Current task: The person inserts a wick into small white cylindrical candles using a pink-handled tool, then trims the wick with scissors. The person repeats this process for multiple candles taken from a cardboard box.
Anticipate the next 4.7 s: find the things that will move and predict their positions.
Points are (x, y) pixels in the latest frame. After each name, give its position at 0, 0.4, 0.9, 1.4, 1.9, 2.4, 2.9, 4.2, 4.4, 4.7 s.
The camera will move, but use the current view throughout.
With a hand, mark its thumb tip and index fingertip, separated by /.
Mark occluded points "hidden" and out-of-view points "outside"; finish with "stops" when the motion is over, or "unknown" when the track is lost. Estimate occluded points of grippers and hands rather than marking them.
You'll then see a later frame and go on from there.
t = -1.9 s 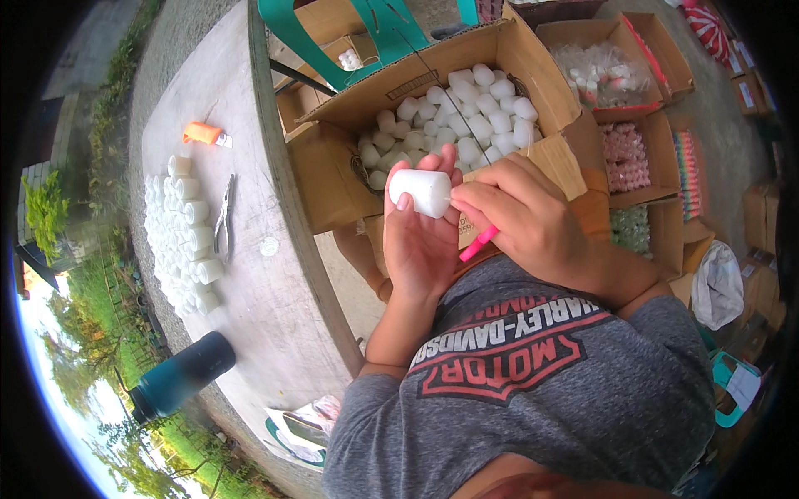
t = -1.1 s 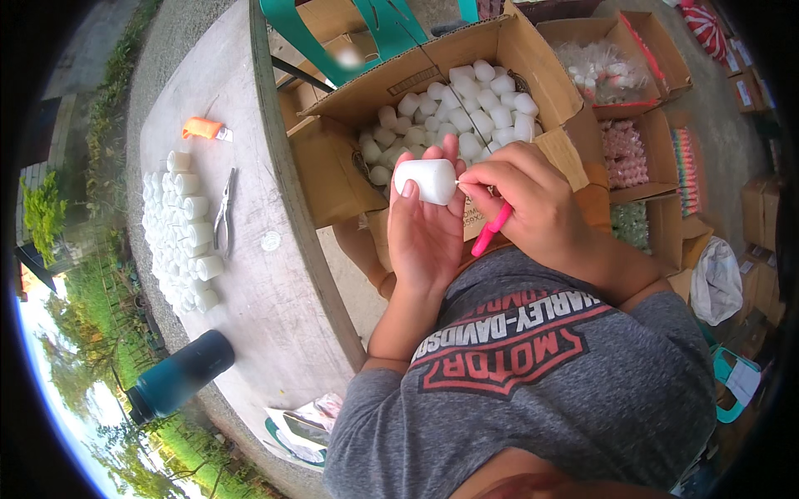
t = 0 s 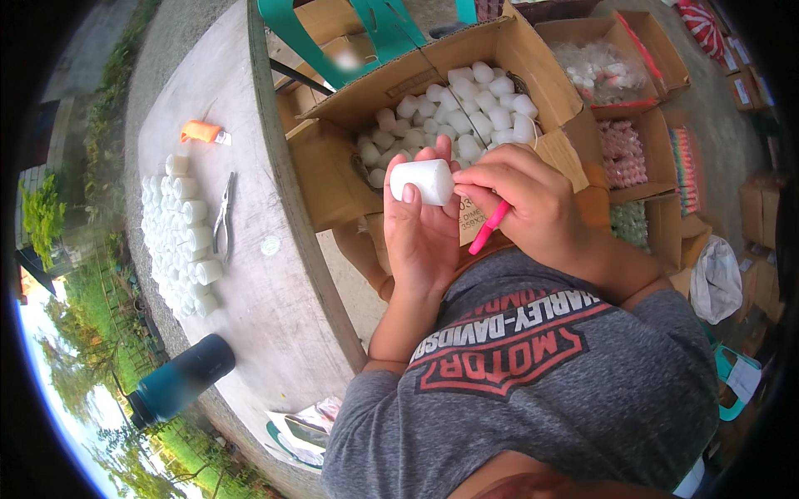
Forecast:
small white cylindrical candle: (422, 182) (425, 182) (454, 209) (456, 215) (459, 220) (445, 216) (432, 211) (445, 207) (445, 206) (408, 201)
pink-handled scissors: (493, 222) (497, 220) (493, 219) (504, 223) (506, 223) (509, 217) (507, 213) (544, 174) (544, 169) (546, 149)
white wick string: (454, 185) (460, 181) (464, 198) (474, 192) (474, 188) (474, 184) (469, 179) (492, 168) (491, 166) (411, 127)
left hand: (403, 186)/(401, 155) (409, 187)/(399, 155) (465, 212)/(457, 188) (468, 194)/(471, 188) (467, 197)/(469, 201) (469, 193)/(460, 188) (460, 193)/(459, 185) (461, 198)/(452, 189) (461, 198)/(456, 179) (386, 188)/(402, 156)
right hand: (470, 192)/(470, 178) (474, 188)/(478, 174) (474, 195)/(462, 178) (486, 190)/(485, 178) (493, 201)/(486, 187) (482, 190)/(487, 172) (481, 182)/(478, 160) (544, 158)/(515, 144) (534, 148)/(511, 129) (535, 147)/(512, 120)

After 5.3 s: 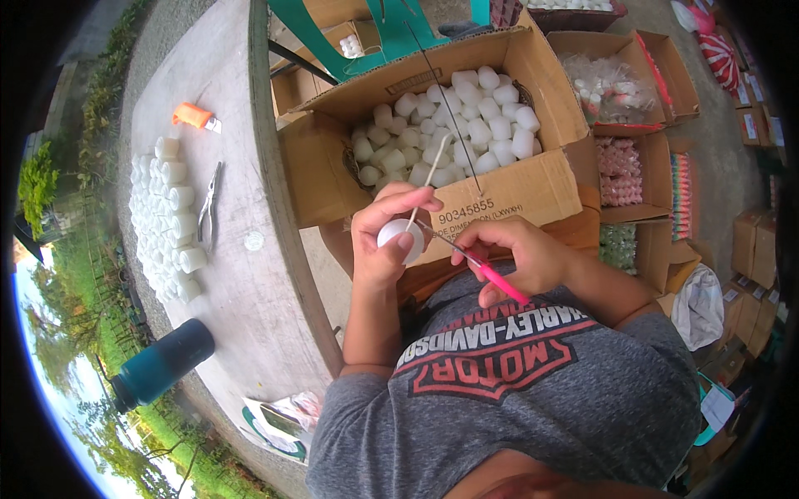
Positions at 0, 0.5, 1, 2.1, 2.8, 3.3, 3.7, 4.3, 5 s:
small white cylindrical candle: (401, 241) (426, 243) (407, 218) hidden hidden hidden hidden hidden hidden
small white cylindrical candle: hidden hidden hidden (442, 125) (429, 208) (432, 215) (434, 211) stops
pink-handled scissors: (484, 268) (485, 263) (512, 247) (554, 205) (511, 247) (513, 252) (512, 247) (511, 239) (507, 236)
white wick string: (431, 175) (466, 187) (428, 162) (529, 168) (467, 211) (471, 218) (472, 212) (475, 205) (469, 201)
left hand: (404, 244)/(425, 191) (436, 244)/(459, 199) (417, 211)/(432, 175) (446, 143)/(437, 119) (411, 237)/(430, 178) (429, 251)/(433, 186) (434, 248)/(435, 186) (434, 243)/(435, 182) (435, 239)/(430, 175)
right hand: (474, 307)/(458, 260) (475, 296)/(461, 260) (501, 257)/(494, 211) (538, 183)/(540, 169) (482, 225)/(485, 206) (487, 227)/(494, 214) (485, 222)/(490, 209) (489, 214)/(494, 204) (486, 212)/(485, 191)

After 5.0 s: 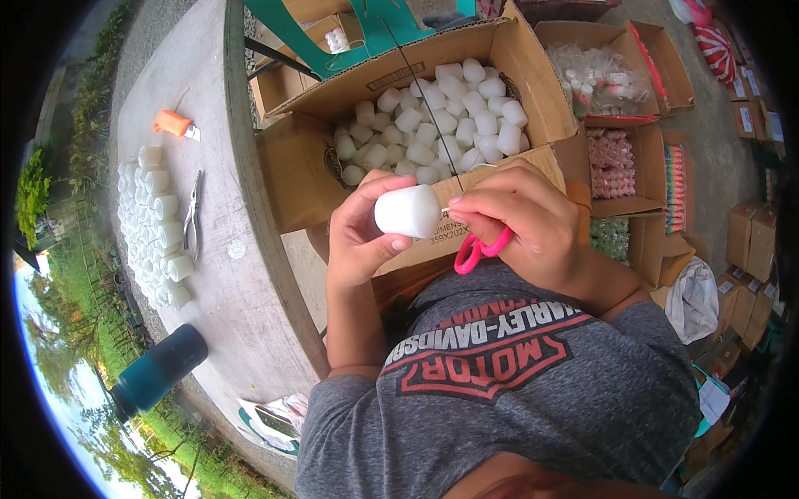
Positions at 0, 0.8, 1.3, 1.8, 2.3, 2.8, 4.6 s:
small white cylindrical candle: (408, 212) (407, 206) (401, 201) (399, 182) (402, 165) (395, 155) (400, 138)
pink-handled scissors: (486, 246) (483, 233) (474, 230) (489, 206) (482, 198) (472, 183) (472, 164)
white wick string: (446, 210) (447, 202) (439, 196) (446, 174) (443, 162) (434, 152) (439, 134)
left hand: (412, 247)/(407, 180) (419, 241)/(403, 178) (415, 236)/(398, 173) (411, 218)/(384, 150) (415, 207)/(388, 142) (415, 190)/(386, 125) (421, 152)/(388, 95)
right hand: (464, 219)/(462, 199) (464, 214)/(460, 192) (461, 203)/(458, 188) (466, 184)/(462, 161) (465, 172)/(459, 152) (455, 158)/(449, 139) (451, 140)/(442, 111)

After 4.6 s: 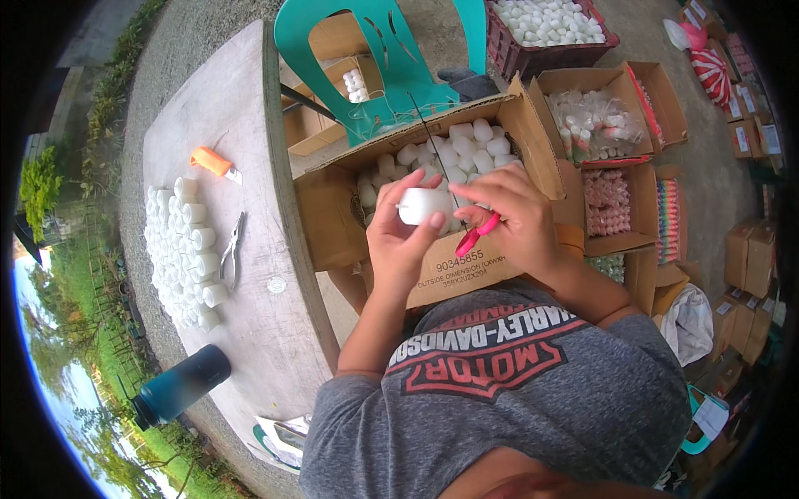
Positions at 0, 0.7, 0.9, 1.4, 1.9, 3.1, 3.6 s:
small white cylindrical candle: (426, 207) (430, 241) (427, 238) (420, 230) (425, 234) (451, 176) (631, 101)
pink-handled scissors: (481, 231) (496, 239) (488, 258) (494, 249) (495, 257) (510, 152) (724, 132)
white wick string: (457, 207) (457, 205) (462, 212) (457, 220) (462, 229) (471, 128) (677, 85)
left hand: (442, 219)/(417, 170) (430, 219)/(445, 223) (453, 218)/(456, 214) (450, 227)/(451, 225) (455, 235)/(455, 233) (460, 135)/(469, 149) (665, 95)/(652, 105)
right hand: (466, 210)/(461, 190) (479, 211)/(483, 200) (475, 223)/(476, 216) (473, 228)/(471, 216) (468, 240)/(469, 225) (486, 129)/(487, 110) (691, 83)/(695, 65)

